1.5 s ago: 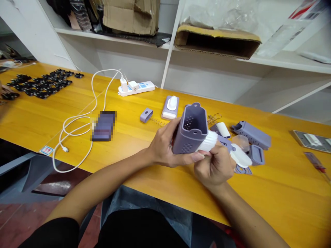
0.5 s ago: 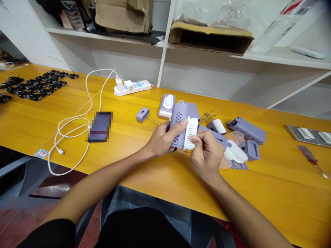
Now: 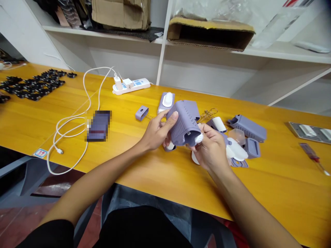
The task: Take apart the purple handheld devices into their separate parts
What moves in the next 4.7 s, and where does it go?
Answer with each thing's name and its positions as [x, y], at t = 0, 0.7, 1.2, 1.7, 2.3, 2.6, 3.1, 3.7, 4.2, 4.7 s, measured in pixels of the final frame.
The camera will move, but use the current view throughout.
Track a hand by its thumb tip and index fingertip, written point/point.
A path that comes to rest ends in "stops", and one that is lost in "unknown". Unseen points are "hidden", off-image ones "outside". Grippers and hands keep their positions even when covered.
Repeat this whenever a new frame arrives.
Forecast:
purple perforated device housing: [183, 125] [181, 125] [181, 125] [177, 124] [164, 114] [163, 113] [164, 114] [166, 113] [180, 113] [187, 112]
white bristle brush: [199, 138] [198, 139] [198, 137] [197, 130] [197, 123] [188, 127] [181, 139] [181, 148] stops
left hand: [180, 113]/[179, 114] [180, 111]/[171, 118] [180, 110]/[171, 118] [171, 104]/[167, 119] [155, 96]/[156, 113] [154, 95]/[154, 113] [155, 96]/[156, 113] [157, 98]/[158, 111] [167, 104]/[162, 111] [157, 121]/[151, 119]
right hand: [193, 125]/[196, 136] [192, 127]/[194, 138] [193, 127]/[196, 136] [197, 125]/[198, 135] [197, 125]/[203, 134] [189, 128]/[191, 137] [183, 132]/[183, 137] [177, 137]/[180, 122] [187, 130]/[193, 123] [193, 125]/[200, 123]

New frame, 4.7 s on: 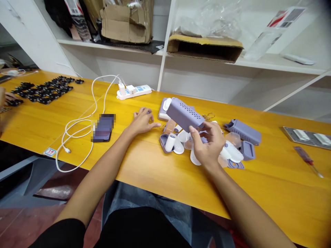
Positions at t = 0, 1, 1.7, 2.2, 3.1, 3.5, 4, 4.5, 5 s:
purple perforated device housing: [185, 115] [150, 138] [152, 147] stops
small purple oval cap: [142, 111] [140, 106] [170, 131] [177, 133] [175, 138] [163, 118] [154, 115] [156, 118] [159, 121]
long metal coil spring: hidden hidden [186, 133] [205, 132] [204, 138] [215, 126] [203, 122] [201, 123] [198, 125]
flat purple slotted plate: hidden hidden [203, 134] [232, 134] [236, 143] [246, 117] [216, 110] [210, 112] [206, 113]
left hand: [158, 124]/[152, 122] [145, 101]/[142, 106] [180, 135]/[179, 128] [179, 138]/[187, 122] [177, 143]/[186, 129] [170, 122]/[164, 112] [158, 120]/[155, 112] [158, 124]/[158, 116] [157, 125]/[163, 116]
right hand: [191, 127]/[198, 125] [159, 152]/[153, 151] [176, 139]/[179, 131] [196, 131]/[195, 130] [183, 135]/[182, 133] [194, 126]/[196, 131] [184, 131]/[190, 139] [183, 134]/[190, 141] [181, 135]/[189, 142]

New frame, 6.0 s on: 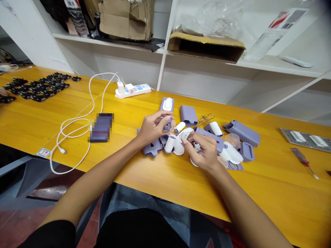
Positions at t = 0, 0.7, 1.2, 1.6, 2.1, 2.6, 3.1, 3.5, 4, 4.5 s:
long metal coil spring: [194, 144] [204, 139] [204, 149] [207, 147] [210, 146] [212, 146] [210, 146] [203, 154] [210, 145] [210, 147]
flat purple slotted plate: [168, 126] [174, 134] [174, 136] [177, 132] [178, 131] [180, 131] [179, 131] [174, 136] [180, 131] [179, 132]
left hand: [171, 117]/[172, 115] [180, 127]/[180, 124] [182, 133]/[183, 128] [182, 133]/[184, 128] [184, 136]/[185, 128] [182, 135]/[188, 128] [183, 134]/[186, 126] [182, 131]/[184, 127] [182, 135]/[186, 127] [183, 141]/[185, 126]
right hand: [183, 139]/[190, 150] [176, 138]/[177, 130] [176, 140]/[177, 134] [176, 139]/[180, 133] [178, 138]/[182, 134] [178, 138]/[184, 134] [178, 138]/[182, 133] [177, 141]/[178, 134] [181, 136]/[184, 131] [182, 137]/[184, 132]

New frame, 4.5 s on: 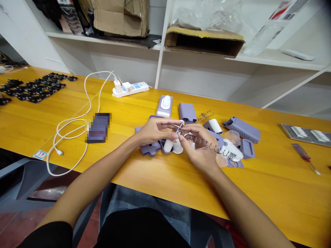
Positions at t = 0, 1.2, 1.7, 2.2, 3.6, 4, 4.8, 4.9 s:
long metal coil spring: [208, 145] [210, 154] [207, 166] [207, 160] [206, 142] [199, 133] [177, 129] [178, 128]
flat purple slotted plate: [177, 131] [177, 133] [175, 130] [170, 124] [161, 123] hidden hidden hidden
left hand: [180, 140]/[183, 124] [185, 130]/[183, 132] [180, 123]/[180, 130] [177, 118]/[174, 119] [165, 122]/[166, 120] [178, 129]/[178, 123] [179, 129]/[176, 119] [179, 128]/[175, 123]
right hand: [180, 135]/[182, 131] [179, 140]/[182, 132] [179, 143]/[183, 135] [181, 139]/[183, 133] [181, 132]/[182, 126] stops

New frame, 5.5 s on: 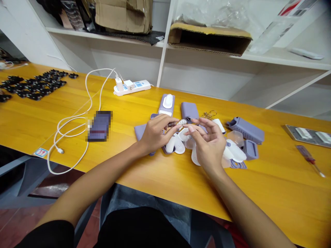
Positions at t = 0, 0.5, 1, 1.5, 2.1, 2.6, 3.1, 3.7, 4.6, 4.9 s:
long metal coil spring: [184, 122] [192, 122] [201, 122] [203, 120] [238, 98] [250, 107] [224, 120] [209, 115] stops
left hand: [181, 126]/[180, 124] [181, 128]/[180, 128] [182, 133]/[188, 133] [183, 137]/[190, 132] [179, 133]/[181, 132] [179, 132]/[180, 134] [179, 132]/[179, 134] [179, 133]/[179, 135] [183, 141]/[173, 138] [180, 142]/[172, 137]
right hand: [190, 127]/[199, 121] [188, 129]/[186, 134] [186, 130]/[185, 131] [186, 128]/[188, 129] [227, 110]/[223, 114] [247, 117]/[245, 116] [226, 122]/[225, 124] [224, 125]/[220, 124] [228, 117]/[223, 119] [205, 122]/[201, 124]

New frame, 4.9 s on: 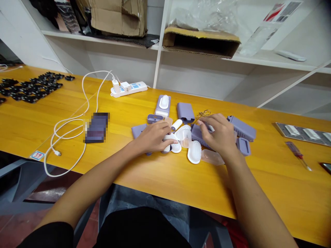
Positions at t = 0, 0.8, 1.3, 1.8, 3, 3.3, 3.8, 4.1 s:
purple device with white oval brush: [163, 105] [163, 105] [164, 106] [170, 90] [154, 163] [155, 156] [159, 146] [169, 142]
white roller in purple holder: [167, 147] [167, 147] [167, 147] [167, 147] [167, 147] [164, 137] [162, 129] hidden
left hand: [176, 141]/[169, 137] [171, 128]/[162, 128] [171, 129]/[163, 128] [169, 127]/[163, 129] [148, 103]/[150, 105] [144, 101]/[146, 106] [143, 102]/[145, 107] [147, 99]/[149, 107]
right hand: [199, 122]/[196, 123] [171, 107]/[174, 100] [158, 107]/[165, 101] [161, 94]/[176, 86] [159, 175]/[154, 154] [159, 167]/[156, 147] [162, 158]/[160, 139] [166, 158]/[174, 137]

